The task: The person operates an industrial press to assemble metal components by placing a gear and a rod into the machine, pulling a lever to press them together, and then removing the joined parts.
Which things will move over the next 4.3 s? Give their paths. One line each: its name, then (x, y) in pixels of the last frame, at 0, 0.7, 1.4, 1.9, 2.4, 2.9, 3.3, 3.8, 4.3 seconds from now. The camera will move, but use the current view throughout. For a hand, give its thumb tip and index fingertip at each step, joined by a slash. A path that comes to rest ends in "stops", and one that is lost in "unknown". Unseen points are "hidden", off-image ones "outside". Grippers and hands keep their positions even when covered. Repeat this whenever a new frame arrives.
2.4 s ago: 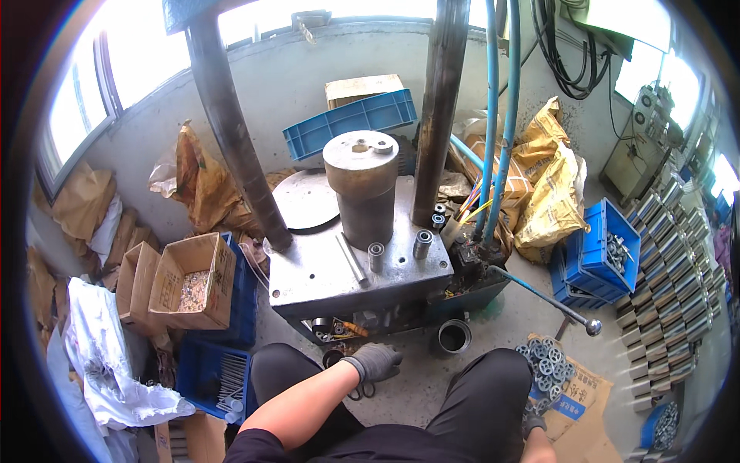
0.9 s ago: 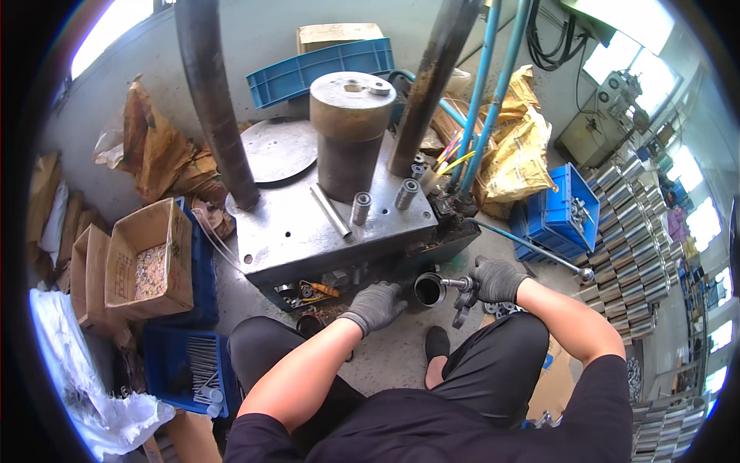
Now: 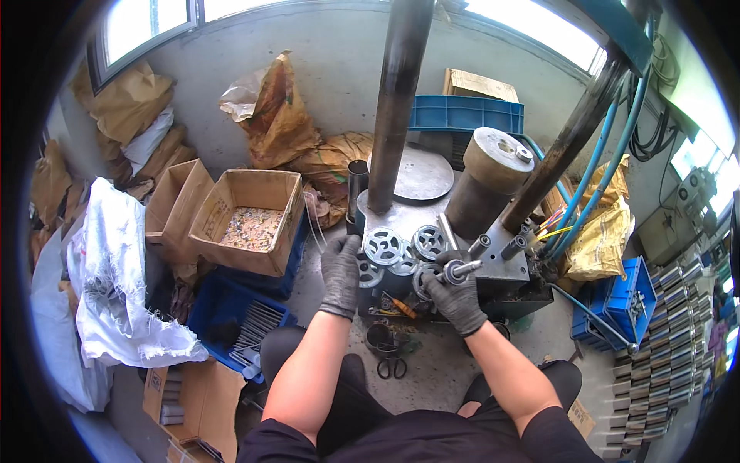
metal shaft with rotor disc: (457, 271) (422, 306) (504, 337) (469, 322) (466, 325) (461, 302) (453, 297) (483, 147) (487, 119)
bunch of perforated metal gears: (391, 257) (384, 257) (379, 260) stops
long steel tube: (447, 234) (447, 234) (447, 234) (447, 234) (447, 234) (441, 235) (439, 214) (432, 62) (475, 50)
left hand: (364, 238)/(362, 239) (393, 262)/(396, 241) (407, 259)/(411, 239) (480, 327)/(479, 324) (475, 330)/(477, 333) (467, 294)/(471, 304) (462, 291)/(459, 290) (494, 145)/(492, 142) (499, 119)/(490, 117)
right hand: (426, 279)/(438, 263) (405, 291)/(411, 286) (490, 336)/(492, 329) (503, 324)/(499, 310) (506, 330)/(511, 331) (497, 341)/(501, 337) (488, 352)/(490, 341) (475, 355)/(476, 342) (470, 360)/(469, 344)

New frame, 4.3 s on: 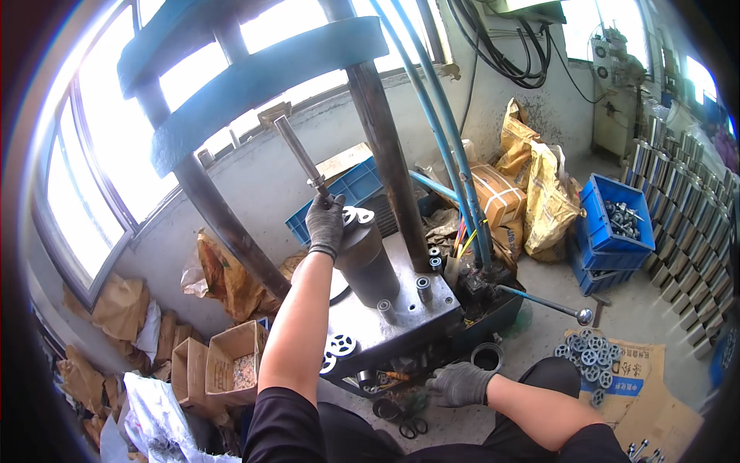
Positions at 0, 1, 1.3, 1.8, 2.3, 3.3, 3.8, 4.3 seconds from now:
long steel tube: (298, 150) (318, 153) (316, 153) (318, 150) (318, 149) (321, 153) stops
blue press lever with ball knob: (543, 301) (538, 320) (536, 321) (536, 323) (532, 320) (534, 321) (528, 261) (535, 319)
left hand: (340, 198)/(334, 202) (347, 197)/(340, 194) (340, 189)/(326, 179) (331, 179)/(338, 189) (334, 181)/(337, 189) (341, 183)/(339, 188) (348, 194)/(337, 184) (345, 194)/(336, 187)
right hand: (434, 402)/(433, 388) (553, 372)/(553, 361) (544, 368)/(555, 365) (545, 365)/(556, 361) (546, 363)/(556, 359) (550, 362)/(555, 356) (538, 202)/(536, 195) (556, 369)/(556, 364)

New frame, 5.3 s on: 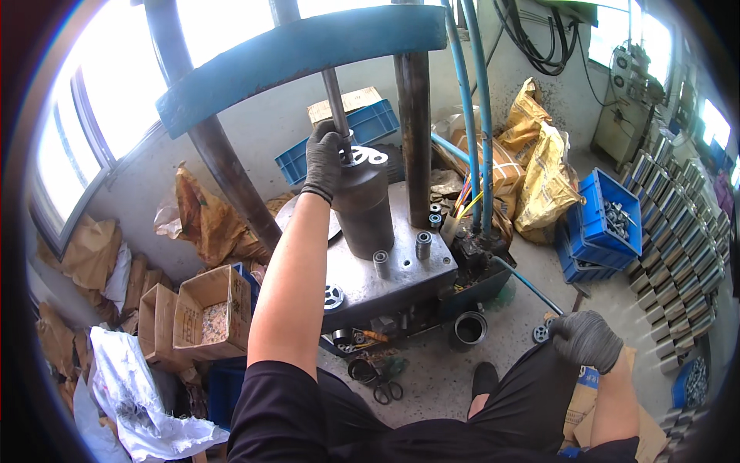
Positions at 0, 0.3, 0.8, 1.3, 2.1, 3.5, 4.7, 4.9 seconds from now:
blue press lever with ball knob: (535, 291) (535, 290) (536, 286) (535, 286) (538, 236) (539, 246) (547, 276) (547, 276)
small ball bearing: (380, 256) (380, 256) (380, 256) (380, 256) (380, 256) (380, 258) (424, 312) (440, 290)
left hand: (339, 136)/(345, 127) (337, 138)/(343, 126) (344, 127)/(349, 125) (344, 128)/(350, 126) (347, 125)/(351, 126) (384, 260)/(382, 252) (411, 298)/(409, 274) (369, 222)/(364, 204)
right hand: (559, 339)/(556, 333) (558, 335)/(554, 326) (560, 330)/(554, 321) (561, 329)/(555, 321) (560, 178)/(564, 175) (565, 207)/(567, 205) (422, 322)/(420, 302) (432, 302)/(438, 285)

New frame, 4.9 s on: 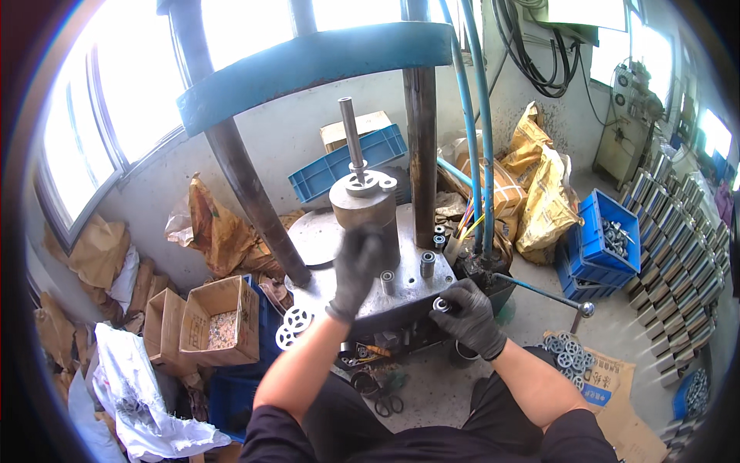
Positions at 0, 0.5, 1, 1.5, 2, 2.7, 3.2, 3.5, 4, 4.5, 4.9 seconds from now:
long steel tube: (351, 132) (353, 130) (353, 129) (355, 128) (315, 136) (320, 135) (331, 132) (337, 131) (323, 138) (336, 132) (350, 132)
small ball bearing: (442, 304) (439, 287) (415, 232) (382, 180) hidden hidden hidden hidden hidden hidden hidden
left hand: (378, 241)/(374, 224) (373, 164)/(361, 157) (363, 167)/(359, 159) (368, 168)/(361, 158) (351, 159)/(340, 155) (353, 164)/(343, 159) (358, 166)/(349, 160) (360, 169)/(351, 160) (358, 160)/(347, 156) (361, 174)/(354, 164) (370, 181)/(367, 166)
right hand: (435, 316)/(440, 300) (434, 298)/(439, 282) (412, 236)/(412, 223) (383, 183)/(384, 174) (380, 182)/(383, 178) (363, 183)/(380, 178) (370, 181)/(383, 174) (376, 187)/(382, 179) (374, 186)/(381, 181) (377, 179)/(386, 176) (375, 165)/(380, 164)

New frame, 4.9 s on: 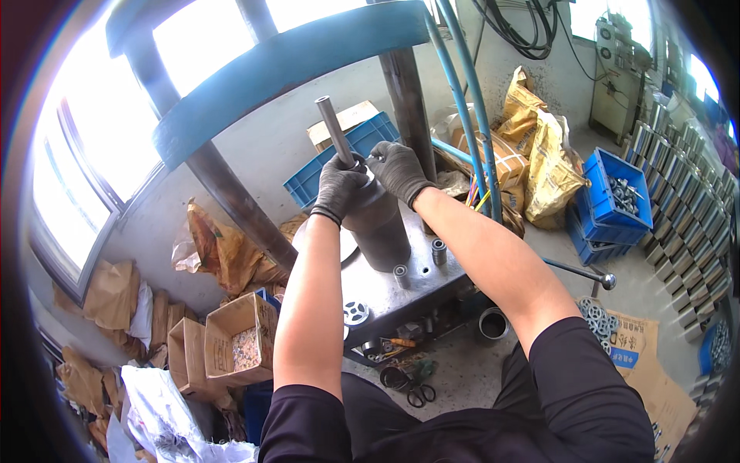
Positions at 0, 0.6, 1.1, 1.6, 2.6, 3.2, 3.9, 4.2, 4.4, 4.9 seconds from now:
metal shaft with rotor disc: (353, 170) (354, 173) (337, 175) (343, 253) (423, 344) (429, 335) (393, 330) (404, 325) (409, 325) (414, 324)
long steel tube: (335, 131) (335, 131) (283, 153) (251, 259) (368, 303) (364, 303) (323, 307) (341, 301) (352, 297) (361, 292)
small steel spacer ring: hidden hidden hidden (427, 245) hidden hidden hidden (383, 195) (377, 179) (376, 180)
small ball bearing: hidden hidden hidden (434, 245) hidden hidden hidden (383, 191) (376, 173) (375, 175)
left hand: (365, 176)/(360, 161) (363, 171)/(358, 159) (334, 161)/(320, 156) (336, 238)/(327, 231) (418, 334)/(412, 318) (400, 331)/(394, 319) (387, 320)/(375, 307) (402, 317)/(389, 303) (408, 314)/(396, 304) (415, 314)/(403, 301)
right hand: (368, 160)/(373, 157) (372, 169)/(367, 163) (368, 180)/(369, 175) (434, 225)/(417, 225) (419, 316)/(416, 316) (442, 349)/(434, 344) (444, 284)/(431, 266) (392, 210)/(382, 189) (383, 185)/(372, 167) (441, 194)/(432, 172)

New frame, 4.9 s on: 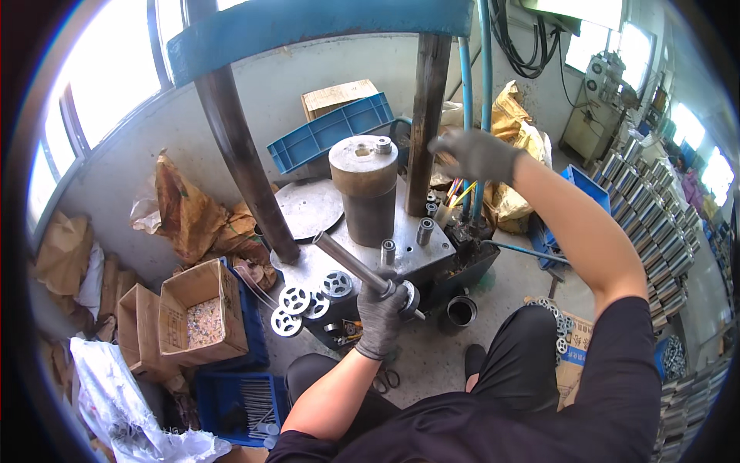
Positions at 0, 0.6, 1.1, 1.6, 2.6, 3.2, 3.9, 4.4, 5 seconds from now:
metal shaft with rotor disc: (404, 299) (362, 154) (352, 119) (351, 117) (367, 105) (364, 109) (373, 107) stops
long steel tube: (350, 263) (277, 137) (294, 85) (298, 75) (357, 44) (349, 46) (373, 44) (364, 45) (363, 45)
blue press lever with ball knob: (530, 252) (540, 252) (558, 228) (529, 203) (540, 216) (537, 246) (537, 259) stops
left hand: (405, 288)/(394, 274) (355, 137)/(347, 135) (348, 103)/(333, 98) (350, 102)/(338, 95) (372, 92)/(365, 87) (367, 90)/(358, 86) (382, 92)/(371, 85) stops
right hand: (446, 173)/(439, 153) (545, 271)/(544, 256) (562, 192)/(566, 189) (531, 131)/(529, 130) (543, 164)/(544, 152) (561, 253)/(556, 245) (556, 293)/(549, 283) (555, 286)/(549, 278) (557, 300)/(552, 295)

